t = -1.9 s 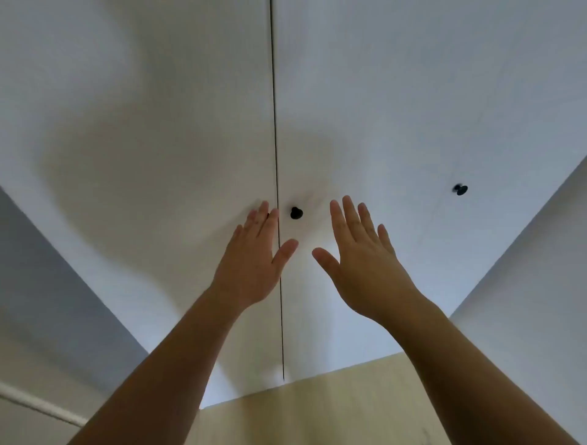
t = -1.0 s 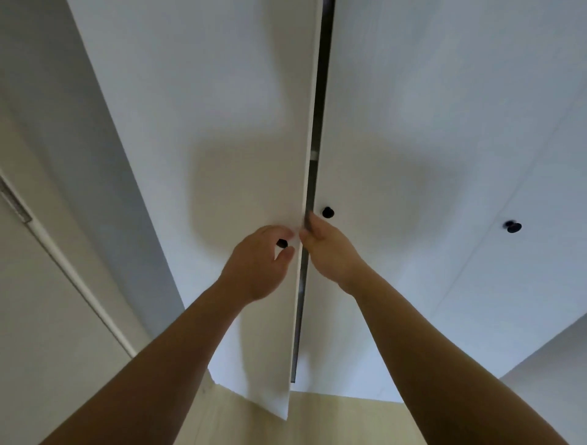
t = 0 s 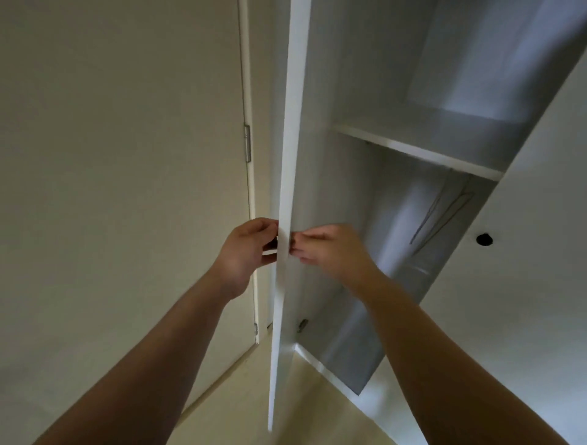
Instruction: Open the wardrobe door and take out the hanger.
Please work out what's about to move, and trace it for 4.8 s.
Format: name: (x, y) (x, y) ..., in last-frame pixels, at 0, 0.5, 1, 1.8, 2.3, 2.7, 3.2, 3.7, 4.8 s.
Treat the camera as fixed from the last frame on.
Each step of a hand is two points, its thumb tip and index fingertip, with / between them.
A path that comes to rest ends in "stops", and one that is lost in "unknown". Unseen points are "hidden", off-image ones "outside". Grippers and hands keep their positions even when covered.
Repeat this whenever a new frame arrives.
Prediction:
white wardrobe door with black knob: (298, 202) (269, 169) (263, 170) (296, 202) stops
white wardrobe door with black knob: (514, 294) (514, 294) (514, 294) (514, 294) (580, 227) (584, 243) outside outside (492, 259)
left hand: (273, 231)/(284, 232) (206, 210)/(219, 212) (180, 196)/(191, 190) (428, 205)/(442, 210) (481, 203)/(495, 222) (478, 218)/(494, 241) (520, 306)/(549, 346) outside outside
right hand: (296, 238)/(290, 244) (227, 219)/(209, 222) (216, 211)/(208, 196) (471, 242)/(467, 235) (506, 262)/(514, 256) (499, 277)/(511, 269) (554, 390)/(565, 368) outside outside

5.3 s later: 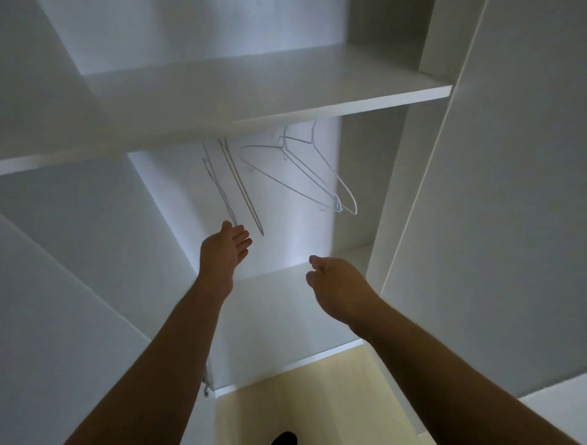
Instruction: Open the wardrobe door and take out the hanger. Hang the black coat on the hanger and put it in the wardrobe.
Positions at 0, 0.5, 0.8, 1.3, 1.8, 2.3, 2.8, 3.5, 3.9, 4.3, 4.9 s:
grey notched wire hanger: (218, 184) (217, 192) (222, 190) (214, 189) (209, 183) (232, 206) (346, 277) hidden hidden hidden hidden
brown wire hanger: (241, 184) (238, 192) (248, 192) (247, 196) (262, 195) (241, 179) (241, 179) hidden hidden hidden hidden
left hand: (229, 227)/(246, 232) (215, 189)/(218, 195) (226, 189)/(224, 196) (231, 188)/(229, 193) (224, 177)/(224, 178) (257, 198)/(258, 206) (365, 275)/(367, 290) outside unknown
right hand: (315, 274)/(303, 267) (242, 225)/(230, 224) (235, 224)/(230, 222) (240, 231)/(236, 234) (246, 224)/(240, 222) (275, 210)/(282, 221) (400, 273)/(397, 306) unknown

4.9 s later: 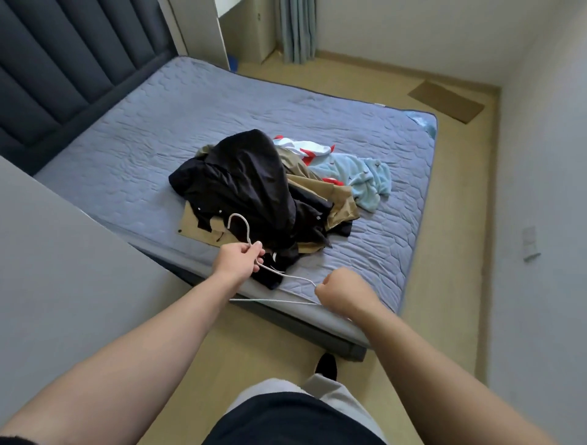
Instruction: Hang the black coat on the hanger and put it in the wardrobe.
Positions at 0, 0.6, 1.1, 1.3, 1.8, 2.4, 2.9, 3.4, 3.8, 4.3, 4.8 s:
grey notched wire hanger: (261, 280) (275, 229) (262, 236) (267, 233) (264, 227) (248, 202) (243, 200) (210, 203) (189, 184) (213, 189) (216, 195)
black hooded coat with striped sleeves: (240, 184) (240, 184) (240, 184) (240, 184) (242, 181) (227, 179) (201, 193) (205, 219) (201, 230) (227, 224) (199, 212)
left hand: (257, 243)/(263, 256) (238, 219)/(238, 210) (242, 228)/(241, 233) (246, 230)/(243, 235) (228, 215)/(233, 213) (198, 180)/(208, 184) (146, 162)/(160, 162) (119, 183)/(140, 175) (158, 220)/(166, 222) (173, 192)/(174, 185) (147, 163)/(155, 145)
right hand: (325, 288)/(330, 297) (273, 229)/(265, 223) (266, 216)/(259, 236) (263, 223)/(265, 234) (262, 215)/(261, 225) (239, 188)/(243, 200) (215, 180)/(230, 186) (183, 196)/(189, 192) (175, 167)/(173, 168) (201, 192)/(207, 190) (189, 146)/(201, 169)

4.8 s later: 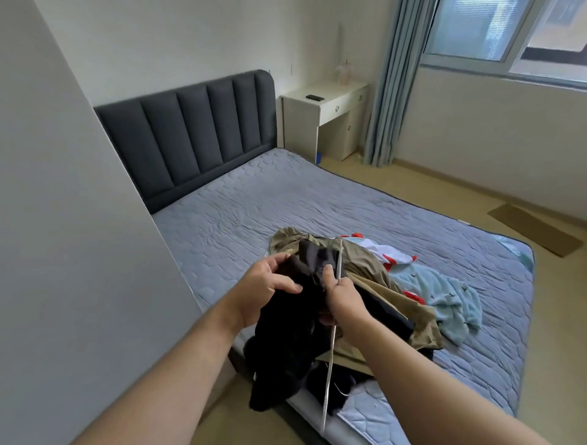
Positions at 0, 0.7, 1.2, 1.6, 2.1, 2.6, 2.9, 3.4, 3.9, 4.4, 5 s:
grey notched wire hanger: (335, 321) (310, 243) (356, 248) (355, 291) (348, 315) (340, 310) (322, 306) (325, 289) (320, 281) (311, 279) (288, 318)
black hooded coat with striped sleeves: (293, 317) (256, 304) (294, 308) (285, 314) (277, 302) (294, 309) (289, 313) (292, 302) (280, 300) (265, 318) (254, 327)
left hand: (300, 292)/(308, 271) (223, 243)/(223, 253) (314, 178)/(310, 203) (293, 215)/(284, 208) (284, 168)/(274, 186) (352, 222)/(353, 227) (358, 240)/(370, 240) (291, 250)/(291, 232) (313, 250)/(295, 245) (315, 237)/(283, 246) (286, 270)/(267, 265)
right hand: (322, 266)/(322, 285) (288, 216)/(303, 213) (330, 210)/(342, 223) (363, 231)/(359, 258) (333, 270)/(330, 299) (335, 250)/(339, 231) (322, 247)/(311, 242) (321, 253)/(319, 251) (331, 247)/(325, 237) (312, 300)/(315, 285) unknown

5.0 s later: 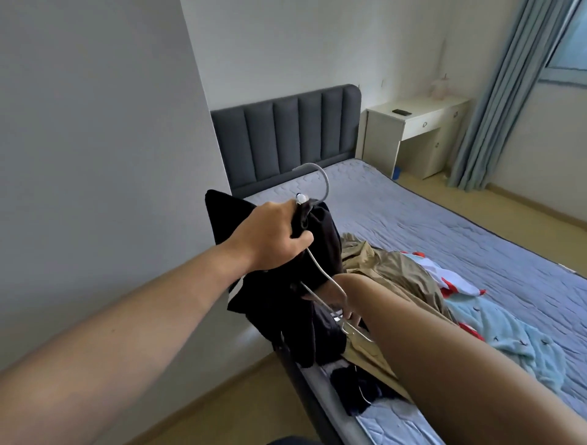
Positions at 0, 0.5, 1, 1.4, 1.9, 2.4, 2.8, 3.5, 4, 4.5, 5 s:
grey notched wire hanger: (303, 266) (221, 297) (85, 380) outside outside hidden hidden hidden hidden hidden hidden
black hooded coat with striped sleeves: (284, 284) (226, 325) (121, 439) outside outside hidden hidden hidden hidden hidden hidden
left hand: (308, 229)/(296, 224) (212, 256)/(198, 263) (53, 336)/(21, 359) outside unknown

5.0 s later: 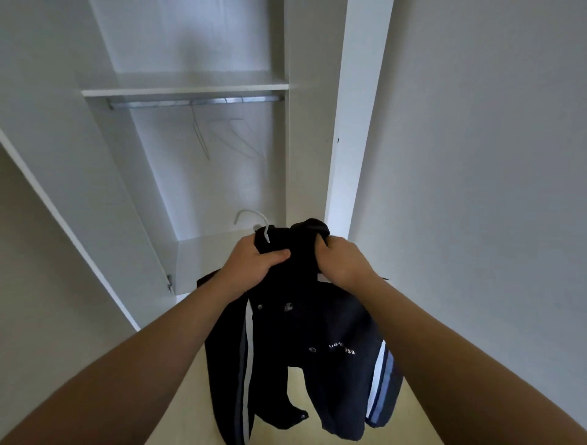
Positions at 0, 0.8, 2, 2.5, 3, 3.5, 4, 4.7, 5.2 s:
grey notched wire hanger: (273, 266) (220, 241) (245, 195) (222, 189) (183, 180) (180, 173) (180, 158) (197, 142) (201, 136)
black hooded coat with striped sleeves: (293, 326) (234, 278) (258, 225) (231, 216) (196, 210) (189, 189) (189, 167) (203, 157) (207, 152)
brown wire hanger: (200, 136) (200, 136) (200, 136) (200, 136) (200, 136) (200, 136) (202, 133) (248, 133) (238, 126)
white wire hanger: (231, 139) (231, 139) (231, 139) (231, 139) (231, 139) (231, 139) (231, 139) (253, 135) (239, 127)
left hand: (289, 252)/(291, 241) (234, 239)/(228, 216) (252, 202)/(257, 182) (230, 193)/(230, 179) (191, 180)/(196, 167) (189, 176)/(184, 170) (187, 161)/(178, 155) (202, 142)/(203, 140) (208, 137)/(207, 132)
right hand: (318, 234)/(318, 260) (266, 224)/(268, 242) (282, 171)/(282, 162) (262, 168)/(258, 165) (230, 194)/(233, 195) (211, 156)/(210, 155) (217, 152)/(217, 154) (250, 149)/(258, 150) (224, 135)/(229, 144)

